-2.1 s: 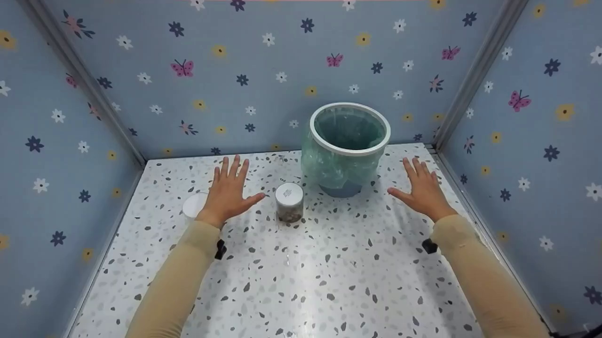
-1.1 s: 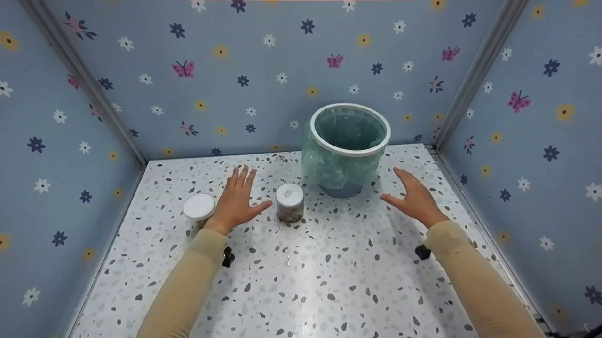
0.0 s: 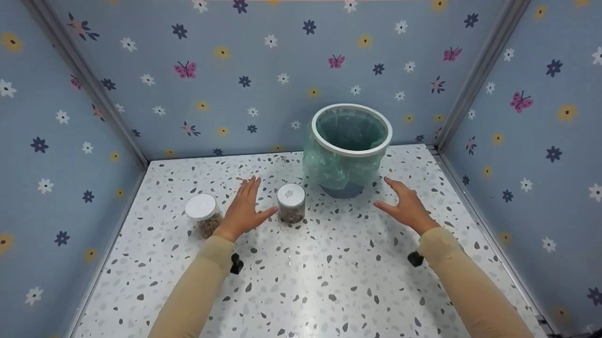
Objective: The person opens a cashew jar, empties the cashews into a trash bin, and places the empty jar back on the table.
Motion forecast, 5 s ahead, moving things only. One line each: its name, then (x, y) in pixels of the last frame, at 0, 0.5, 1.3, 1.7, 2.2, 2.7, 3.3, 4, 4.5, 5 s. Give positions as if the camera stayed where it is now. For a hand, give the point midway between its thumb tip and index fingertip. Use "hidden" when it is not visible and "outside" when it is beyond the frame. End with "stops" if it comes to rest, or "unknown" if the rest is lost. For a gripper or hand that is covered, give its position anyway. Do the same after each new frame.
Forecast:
left hand: (261, 189) (263, 191) (266, 193) (267, 193) (270, 194) (274, 195) (278, 197) (282, 197) stops
right hand: (373, 186) (367, 188) (357, 191) (352, 192) (346, 194) (343, 195) (338, 199) (332, 201) (330, 202) (327, 201)

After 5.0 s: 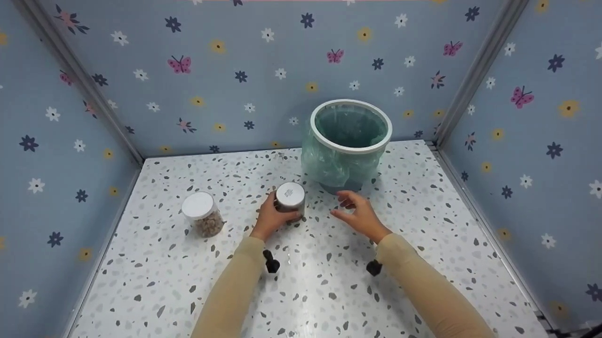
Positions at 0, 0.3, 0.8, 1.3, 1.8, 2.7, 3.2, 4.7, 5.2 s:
clear plastic jar of cashews: (292, 208) (291, 210) (292, 212) (294, 211) (295, 210) (298, 214) (299, 218) (308, 216) (309, 216)
white round jar lid with a mark: (291, 193) (291, 196) (293, 197) (298, 199) (302, 200) (309, 207) (312, 212) (320, 202) (322, 203)
left hand: (284, 196) (285, 199) (286, 200) (290, 201) (293, 203) (298, 210) (300, 217) (309, 215) (310, 216)
right hand: (326, 199) (324, 198) (321, 195) (315, 195) (307, 194) (299, 204) (301, 210) (308, 196) (310, 197)

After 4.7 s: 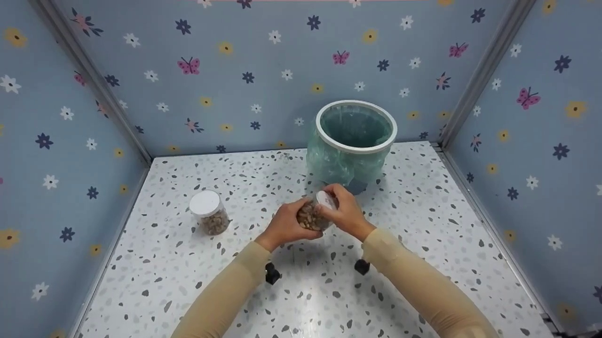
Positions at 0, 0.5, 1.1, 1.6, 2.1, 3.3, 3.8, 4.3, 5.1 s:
white round jar lid with a mark: (325, 201) (327, 202) (327, 204) (326, 210) (325, 213) stops
right hand: (313, 195) (315, 196) (313, 199) (312, 206) (314, 209) (312, 209) (312, 213) (309, 204) (312, 207)

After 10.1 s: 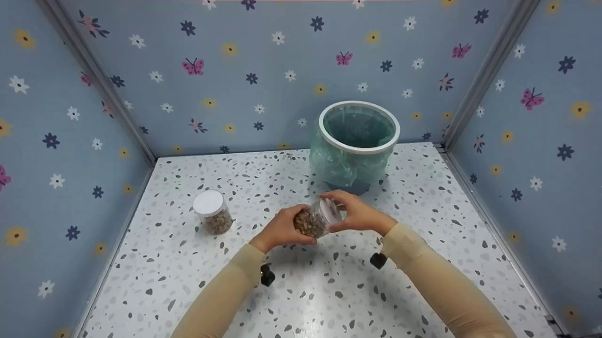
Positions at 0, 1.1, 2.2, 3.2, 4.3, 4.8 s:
white round jar lid with a mark: (330, 212) (344, 207) (353, 213) (355, 224) (355, 233) (355, 233)
right hand: (317, 209) (330, 205) (338, 209) (344, 220) (345, 227) (345, 228)

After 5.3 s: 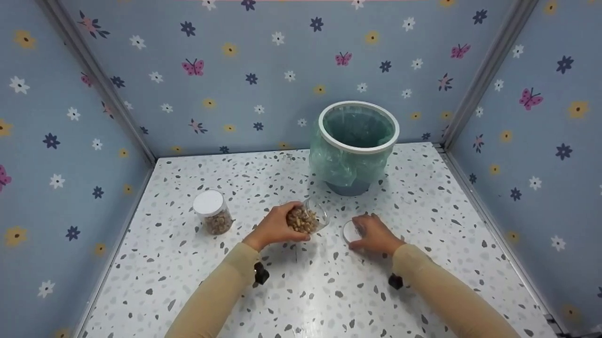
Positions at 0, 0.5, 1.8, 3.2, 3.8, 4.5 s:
right hand: (344, 228) (344, 224) (369, 194) (383, 168) (385, 159) (386, 150)

